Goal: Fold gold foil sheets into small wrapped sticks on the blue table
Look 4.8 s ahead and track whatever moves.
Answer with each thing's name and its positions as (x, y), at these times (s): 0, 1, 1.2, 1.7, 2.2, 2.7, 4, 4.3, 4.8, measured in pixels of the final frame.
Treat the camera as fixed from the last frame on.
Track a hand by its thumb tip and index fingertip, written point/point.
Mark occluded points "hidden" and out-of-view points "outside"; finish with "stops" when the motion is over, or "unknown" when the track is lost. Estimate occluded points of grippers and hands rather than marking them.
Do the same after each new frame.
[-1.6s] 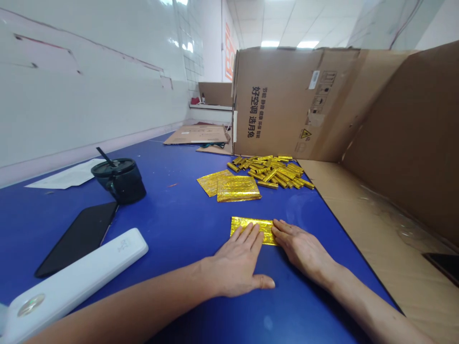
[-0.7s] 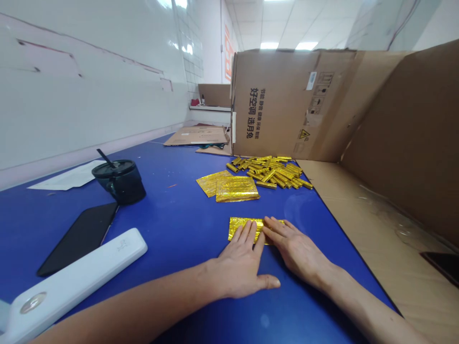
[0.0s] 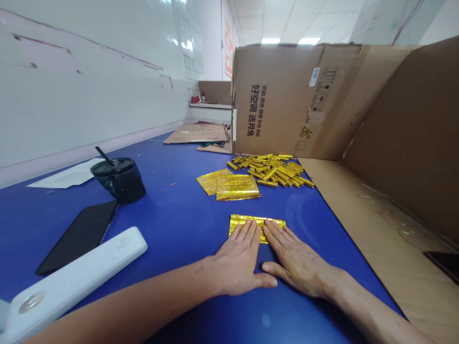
left hand: (278, 283)/(262, 228) (276, 286)/(263, 228) (274, 284)/(262, 229) (274, 284)/(260, 229) (274, 285)/(262, 227) (257, 270)/(245, 222) (259, 304)/(257, 242) (255, 301)/(254, 238) (276, 317)/(260, 239)
right hand: (263, 266)/(263, 228) (271, 269)/(265, 228) (270, 260)/(264, 230) (271, 252)/(265, 231) (258, 268)/(257, 228) unknown

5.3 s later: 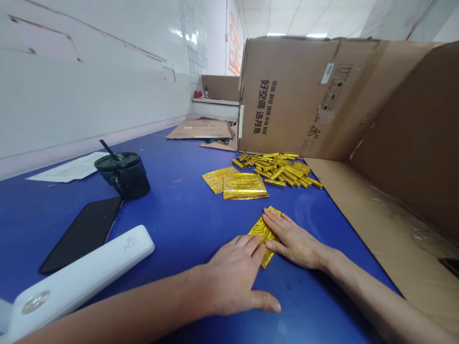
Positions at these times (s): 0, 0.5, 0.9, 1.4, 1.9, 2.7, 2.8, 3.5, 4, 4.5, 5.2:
left hand: (284, 319)/(269, 248) (273, 331)/(268, 246) (277, 335)/(268, 247) (280, 334)/(270, 260) (271, 329)/(271, 260) (273, 340)/(268, 261) (273, 342)/(268, 261) (270, 336)/(269, 259) (273, 329)/(268, 261) (282, 338)/(275, 265) (278, 337)/(275, 267)

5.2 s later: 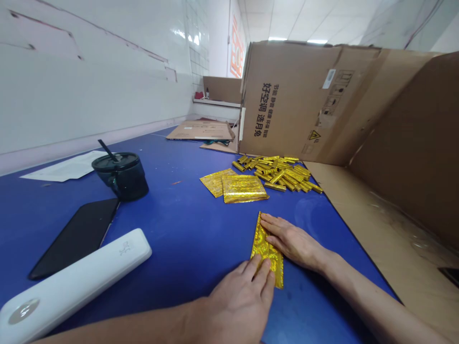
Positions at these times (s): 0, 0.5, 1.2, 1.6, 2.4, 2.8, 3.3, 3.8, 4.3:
left hand: outside/(275, 274) outside/(279, 280) outside/(270, 275) outside/(280, 287) outside/(278, 280) (267, 340)/(272, 282) outside/(275, 281) outside/(277, 283) outside/(273, 286)
right hand: (269, 238)/(259, 222) (270, 270)/(260, 222) (272, 272)/(260, 222) (271, 271)/(259, 222) (268, 267)/(261, 223) (263, 283)/(252, 234) (266, 241)/(260, 215) (291, 292)/(267, 287) (286, 289)/(274, 294)

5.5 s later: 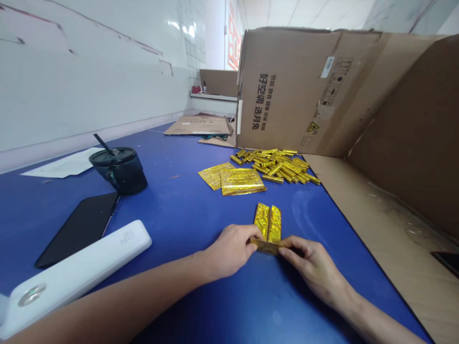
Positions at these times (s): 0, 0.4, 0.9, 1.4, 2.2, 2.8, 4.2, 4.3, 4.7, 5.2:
folded gold foil sheet: (268, 230) (269, 230) (269, 229) (270, 229) (269, 228) (269, 228) (279, 236) (279, 236) (280, 236) (285, 238)
left hand: (254, 245)/(263, 245) (255, 242)/(258, 238) (254, 237)/(253, 239) (253, 234)/(254, 236) (255, 232)/(256, 231) (249, 233)/(256, 230) (270, 253)/(259, 238) (269, 254)/(259, 238) (264, 251)/(259, 243) (264, 247)/(265, 227)
right hand: (280, 247)/(276, 254) (285, 249)/(282, 244) (284, 248)/(276, 249) (284, 249)/(272, 251) (278, 250)/(272, 253) (275, 252)/(271, 252) (267, 287)/(267, 262) (268, 287)/(268, 267) (267, 299)/(258, 264) (261, 336)/(254, 271)

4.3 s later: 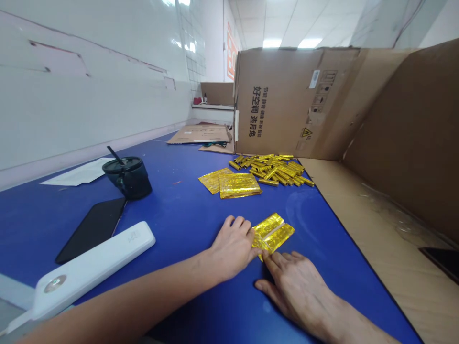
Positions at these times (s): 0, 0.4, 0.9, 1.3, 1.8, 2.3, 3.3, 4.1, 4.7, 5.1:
folded gold foil sheet: (272, 234) (272, 234) (276, 236) (275, 237) (280, 239) (280, 239) (272, 248) (280, 255) (281, 265) (281, 271)
left hand: (262, 251)/(254, 237) (258, 248)/(254, 242) (258, 244)/(259, 227) (255, 231)/(259, 226) (258, 229)/(257, 231) (255, 249)/(261, 233) (254, 236)/(266, 229) (257, 234)/(254, 235) (265, 234)/(262, 237) (266, 231)/(264, 234)
right hand: (261, 281)/(262, 263) (259, 291)/(252, 260) (251, 321)/(248, 266) (250, 328)/(248, 267) (250, 330)/(248, 268) (250, 342)/(245, 273) (270, 263)/(266, 257) (278, 228)/(276, 225) (281, 233)/(279, 241) (284, 231)/(283, 242)

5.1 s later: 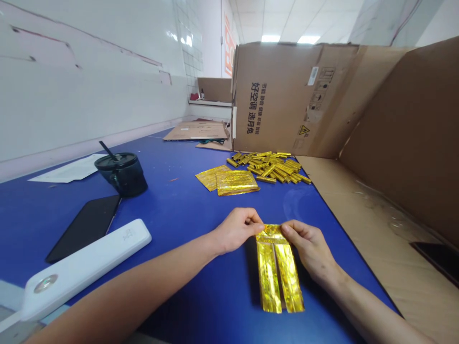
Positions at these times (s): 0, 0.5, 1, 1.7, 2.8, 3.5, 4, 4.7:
folded gold foil sheet: (278, 267) (274, 275) (271, 257) (271, 254) (271, 254) (271, 253) (273, 254) (269, 252)
left hand: (264, 228)/(262, 231) (267, 233)/(266, 237) (256, 224)/(261, 223) (258, 225)/(262, 222) (261, 269)/(267, 238) (261, 276)/(272, 248) (261, 290)/(269, 246) (265, 299)/(272, 248)
right hand: (281, 227)/(280, 238) (275, 233)/(275, 245) (274, 227)/(270, 221) (277, 230)/(274, 228) (276, 253)/(271, 234) (272, 278)/(271, 233) (302, 268)/(276, 260) (283, 261)/(276, 270)

